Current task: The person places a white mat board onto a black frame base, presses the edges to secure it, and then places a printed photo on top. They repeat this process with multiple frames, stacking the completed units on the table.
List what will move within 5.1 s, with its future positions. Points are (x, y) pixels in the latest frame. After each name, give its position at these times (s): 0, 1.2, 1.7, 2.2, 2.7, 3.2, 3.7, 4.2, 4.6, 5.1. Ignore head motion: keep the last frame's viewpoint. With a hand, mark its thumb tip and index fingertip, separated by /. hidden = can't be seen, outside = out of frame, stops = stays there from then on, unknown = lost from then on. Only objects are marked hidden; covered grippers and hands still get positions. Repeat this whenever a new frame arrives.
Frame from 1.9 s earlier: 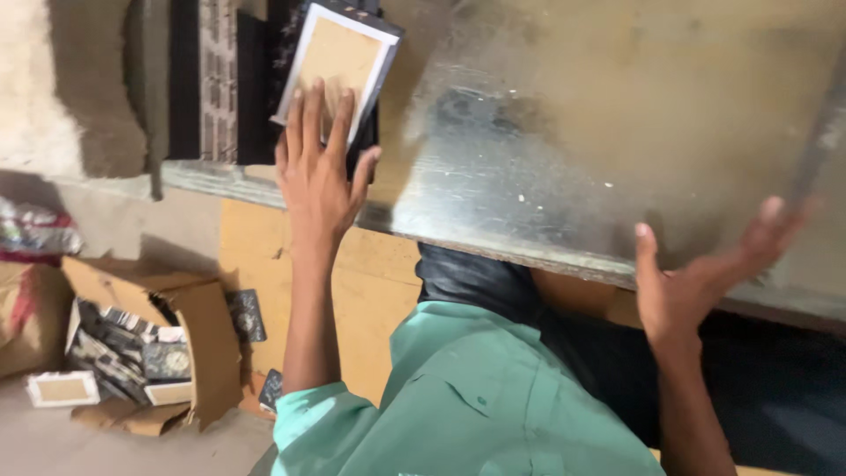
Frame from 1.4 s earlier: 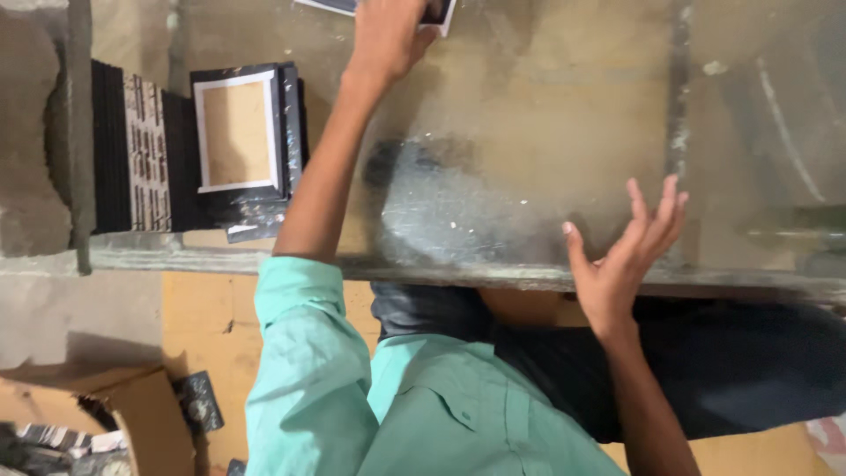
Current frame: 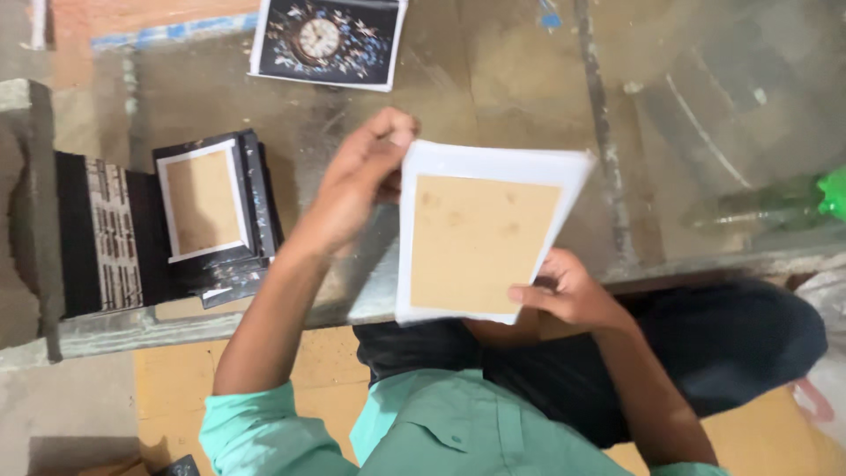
tan board with black clock-print paper: (481, 242) (513, 231) (509, 228) (531, 223) (516, 191) (500, 255) (507, 229) (506, 231) (497, 225) (522, 264)
left hand: (401, 128)/(409, 138) (461, 230)/(493, 205) (503, 232)/(503, 174) (488, 188)/(487, 155) (470, 215)/(470, 206) (457, 238)/(499, 217) (474, 221)/(492, 192) (414, 230)/(433, 202) (490, 198)/(466, 207) (493, 196)/(513, 204)
right hand: (518, 288)/(511, 252) (511, 241)/(528, 195) (493, 263)/(518, 208) (500, 245)/(515, 199) (542, 241)/(560, 213) (540, 237)/(533, 217) (541, 212)/(534, 199) (547, 236)/(597, 191) (500, 275)/(525, 208) (573, 200)/(550, 208)

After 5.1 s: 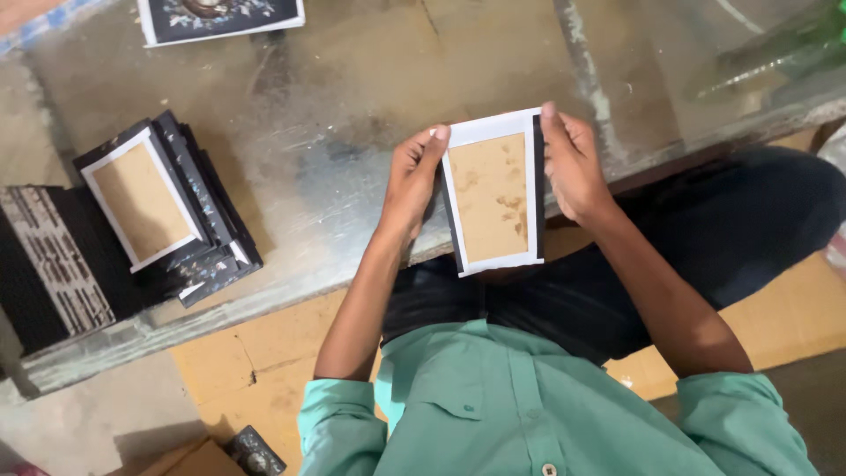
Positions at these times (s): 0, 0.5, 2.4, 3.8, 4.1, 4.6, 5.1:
tan board with black clock-print paper: (492, 196) (485, 188) (449, 175) (468, 132) (516, 167) (503, 176) (499, 186)
left hand: (440, 127)/(468, 130) (424, 134)/(441, 137) unknown
right hand: (536, 108)/(512, 123) (518, 113)/(502, 110) (457, 172)/(469, 105) (506, 165)/(619, 64) (533, 163)/(532, 131) (550, 114)/(524, 135) (537, 118)/(524, 123)

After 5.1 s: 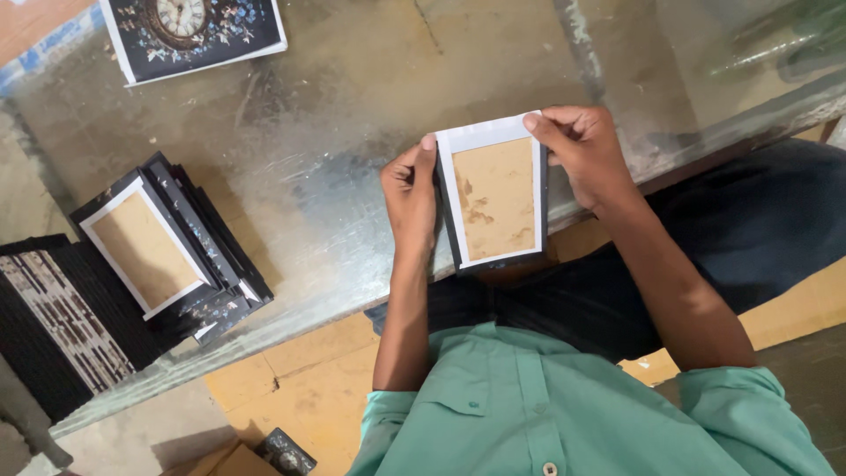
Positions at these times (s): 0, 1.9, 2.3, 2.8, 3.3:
tan board with black clock-print paper: (494, 197) (461, 202) (455, 203) (458, 204) (120, 284)
right hand: (529, 121)/(517, 126) (459, 192)/(465, 142) (452, 195)/(535, 105) (453, 225)/(499, 120) (466, 198)/(534, 115)

